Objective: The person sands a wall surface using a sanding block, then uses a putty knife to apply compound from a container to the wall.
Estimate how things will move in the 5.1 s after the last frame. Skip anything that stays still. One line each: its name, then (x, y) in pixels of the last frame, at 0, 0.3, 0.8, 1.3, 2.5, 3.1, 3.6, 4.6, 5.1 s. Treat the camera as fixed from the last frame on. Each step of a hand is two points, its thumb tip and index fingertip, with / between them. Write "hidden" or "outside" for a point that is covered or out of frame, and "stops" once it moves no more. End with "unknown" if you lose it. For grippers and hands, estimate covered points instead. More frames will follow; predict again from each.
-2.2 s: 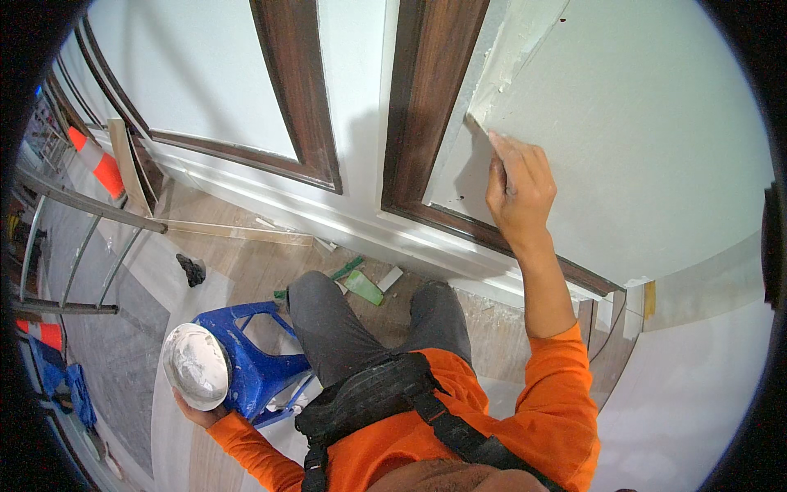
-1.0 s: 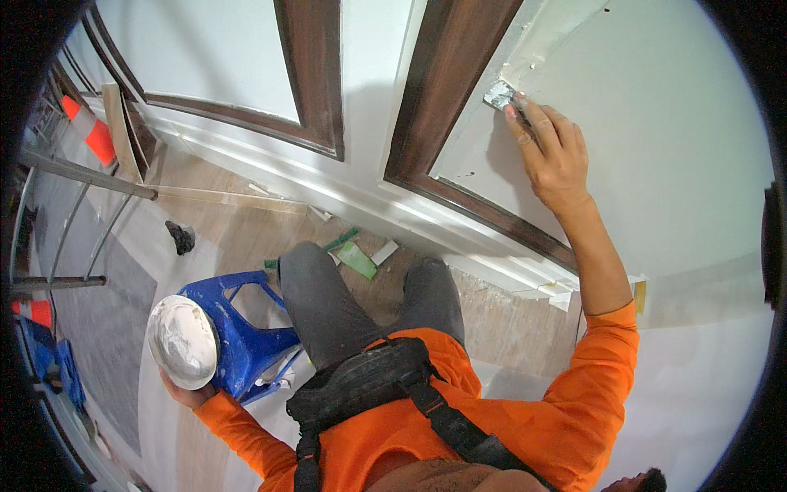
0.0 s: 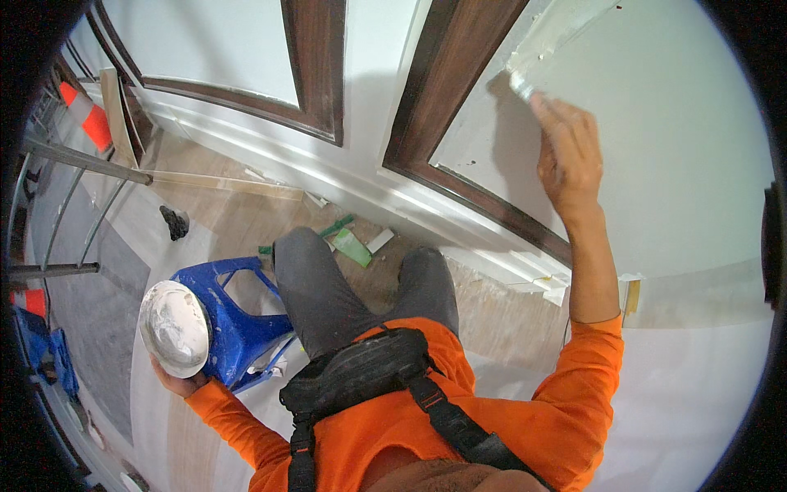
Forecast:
small metal putty knife with wooden handle: (529, 93) (521, 89) (506, 122) (480, 169) (455, 141) (484, 123) (477, 138) (465, 144) (447, 131)
right hand: (546, 129)/(529, 103) (546, 124)/(529, 93) (531, 150)/(516, 126) (482, 177)/(486, 159) (445, 157)/(455, 140) (479, 146)/(486, 130) (478, 158)/(481, 143) (471, 164)/(474, 148) (433, 146)/(446, 132)

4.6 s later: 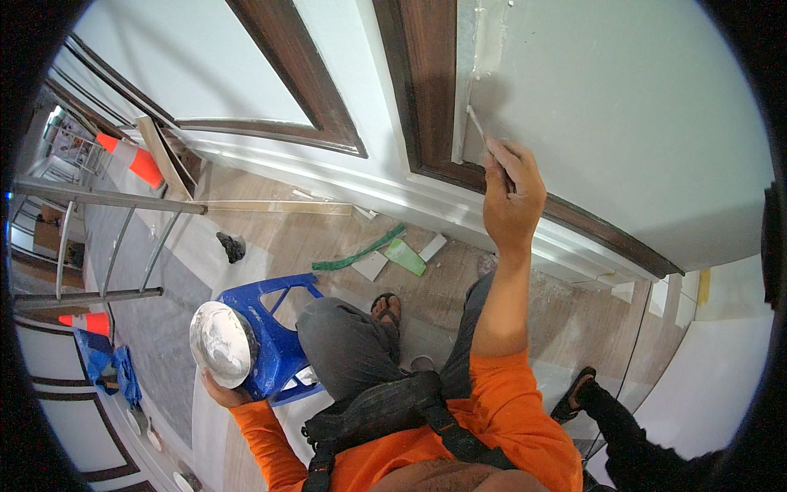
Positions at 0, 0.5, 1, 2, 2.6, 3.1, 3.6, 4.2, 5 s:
small metal putty knife with wooden handle: (481, 133) (459, 122) (490, 114) (465, 121) (503, 129) (495, 113) (485, 124) (486, 118) (469, 144)
right hand: (492, 155)/(491, 136) (447, 142)/(457, 124) (492, 144)/(493, 124) (464, 142)/(468, 125) (504, 147)/(509, 131) (505, 138)/(503, 120) (488, 147)/(491, 130) (497, 151)/(491, 126) (469, 166)/(473, 150)

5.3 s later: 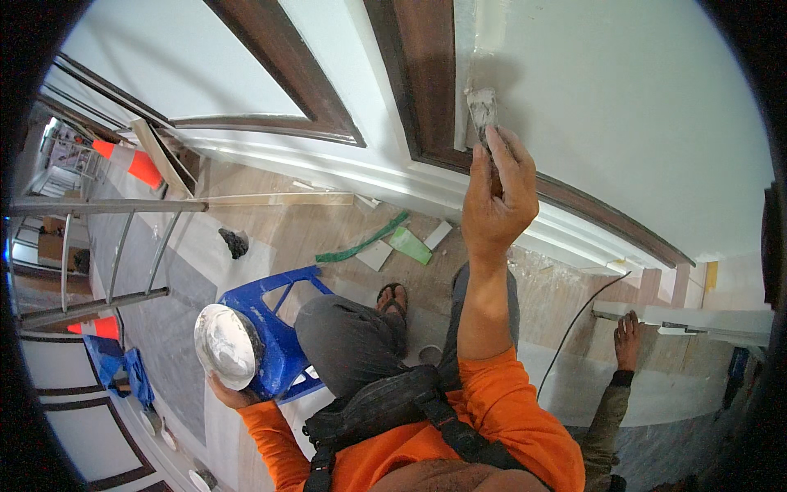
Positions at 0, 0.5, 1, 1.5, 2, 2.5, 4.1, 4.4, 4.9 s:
small metal putty knife with wooden handle: (484, 125) (481, 138) (484, 133) (464, 128) (482, 121) (465, 135) (495, 46) (479, 113) (484, 136)
right hand: (477, 150)/(488, 131) (479, 161)/(485, 144) (490, 150)/(493, 132) (462, 147)/(466, 131) (488, 149)/(489, 130) (463, 156)/(469, 140) (506, 51)/(503, 48) (484, 116)/(484, 113) (489, 144)/(488, 141)

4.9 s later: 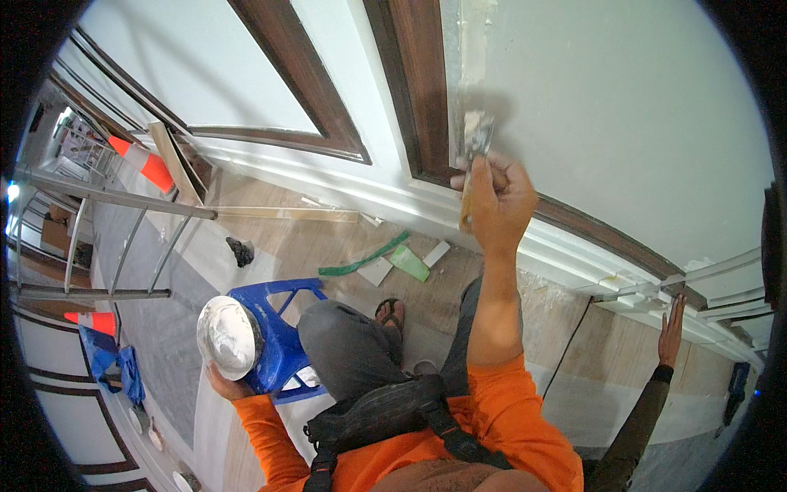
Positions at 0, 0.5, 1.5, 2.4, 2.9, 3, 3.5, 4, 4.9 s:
small metal putty knife with wooden handle: (475, 153) (477, 149) (466, 126) (479, 159) (484, 126) (482, 123) (506, 134) (477, 130) (497, 123)
right hand: (479, 159)/(479, 157) (472, 153)/(471, 154) (425, 130)/(452, 114) (443, 162)/(453, 137) (456, 143)/(465, 119) (455, 141)/(465, 118) (484, 152)/(485, 131) (457, 146)/(461, 125) (483, 147)/(486, 127)

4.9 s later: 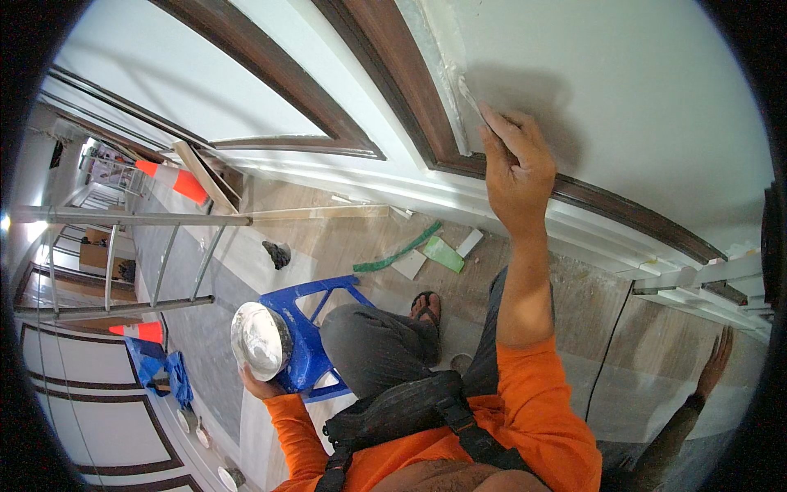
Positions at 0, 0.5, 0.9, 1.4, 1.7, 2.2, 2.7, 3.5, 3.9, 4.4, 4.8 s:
small metal putty knife with wooden handle: (476, 107) (474, 153) (456, 288) (428, 270) (424, 264) stops
round container of white compound: (261, 341) (260, 345) (265, 347) (270, 347) (276, 359) (281, 336) (266, 321) (296, 293) (299, 294) stops
green plastic scraper: (444, 255) (444, 255) (444, 255) (444, 255) (437, 252) (461, 246) (316, 266) (295, 293) (304, 298) (308, 310) (310, 306)
left hand: (244, 363)/(246, 345) (246, 369)/(247, 352) (253, 374)/(246, 364) (256, 377)/(249, 371) (263, 387)/(249, 382) (268, 373)/(253, 367) (243, 344)/(240, 334) (283, 303)/(270, 297) (285, 304)/(274, 295) (292, 299)/(281, 289) (291, 299)/(279, 289)
right hand: (485, 133)/(484, 110) (481, 172)/(483, 153) (460, 290)/(458, 291) (438, 272)/(441, 268) (451, 265)/(459, 248) (468, 246)/(479, 238) (351, 259)/(342, 236) (336, 284)/(319, 267) (342, 294)/(329, 280) (342, 304)/(333, 296) (335, 298)/(335, 287)

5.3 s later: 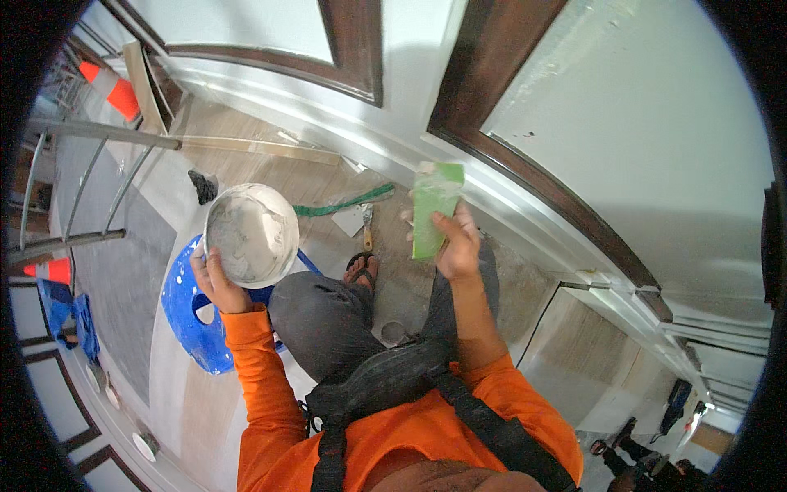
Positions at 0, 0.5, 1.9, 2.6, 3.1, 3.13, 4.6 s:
round container of white compound: (251, 235) (234, 226) (257, 186) (247, 184) (248, 185) (247, 185) (247, 194)
green plastic scraper: (435, 207) (511, 179) (501, 138) (518, 131) (515, 133) (515, 133) (505, 127)
left hand: (213, 252)/(212, 239) (191, 241)/(198, 230) (222, 172)/(234, 167) (213, 172)/(225, 168) (214, 173)/(225, 167) (214, 173)/(225, 167) (216, 178)/(226, 175)
right hand: (437, 212)/(435, 186) (518, 184)/(520, 159) (501, 145)/(509, 129) (518, 154)/(530, 121) (519, 157)/(527, 125) (518, 157)/(526, 126) (516, 157)/(522, 119)

